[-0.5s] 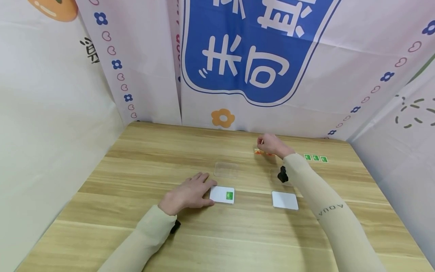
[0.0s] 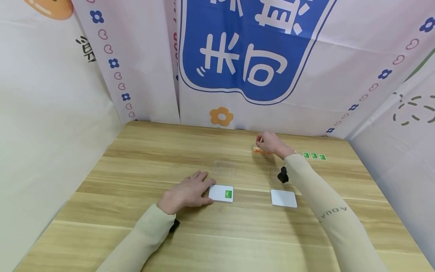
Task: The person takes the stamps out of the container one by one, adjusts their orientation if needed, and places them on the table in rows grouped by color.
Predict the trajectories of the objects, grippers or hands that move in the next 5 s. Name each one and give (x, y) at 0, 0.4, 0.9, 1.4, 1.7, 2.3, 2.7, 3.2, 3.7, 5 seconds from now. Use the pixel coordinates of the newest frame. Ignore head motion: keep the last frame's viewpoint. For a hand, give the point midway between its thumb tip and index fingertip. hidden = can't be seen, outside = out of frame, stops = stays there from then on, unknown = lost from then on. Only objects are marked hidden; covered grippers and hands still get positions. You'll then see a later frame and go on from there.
right hand: (251, 143) (249, 143) (247, 145) (247, 148) (246, 149) (244, 154) (243, 159) (239, 163) (235, 170) (225, 187)

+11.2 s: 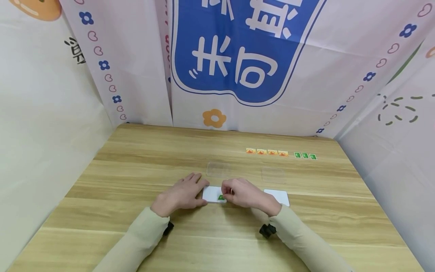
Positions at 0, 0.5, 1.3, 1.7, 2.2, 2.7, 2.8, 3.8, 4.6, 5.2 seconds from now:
green stamp with white border: (222, 197) (226, 194) (232, 187) (236, 185) (245, 181) (254, 178) (258, 177) (270, 172) (279, 170) (288, 169)
right hand: (218, 196) (222, 193) (226, 185) (229, 182) (238, 179) (248, 175) (251, 174) (264, 169) (273, 167) (282, 165)

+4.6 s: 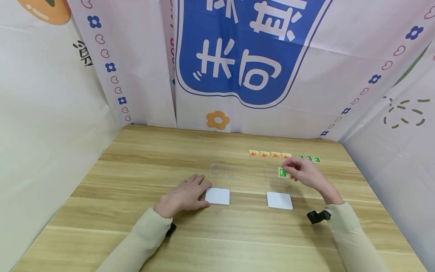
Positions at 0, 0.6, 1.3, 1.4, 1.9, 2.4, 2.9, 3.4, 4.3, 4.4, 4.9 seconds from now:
green stamp with white border: (283, 172) (291, 171) (299, 169) (300, 168) (305, 167) (311, 166) (314, 165) (318, 165) (322, 160) stops
right hand: (276, 169) (285, 167) (293, 165) (293, 164) (299, 162) (305, 161) (308, 160) (312, 160) (317, 157) stops

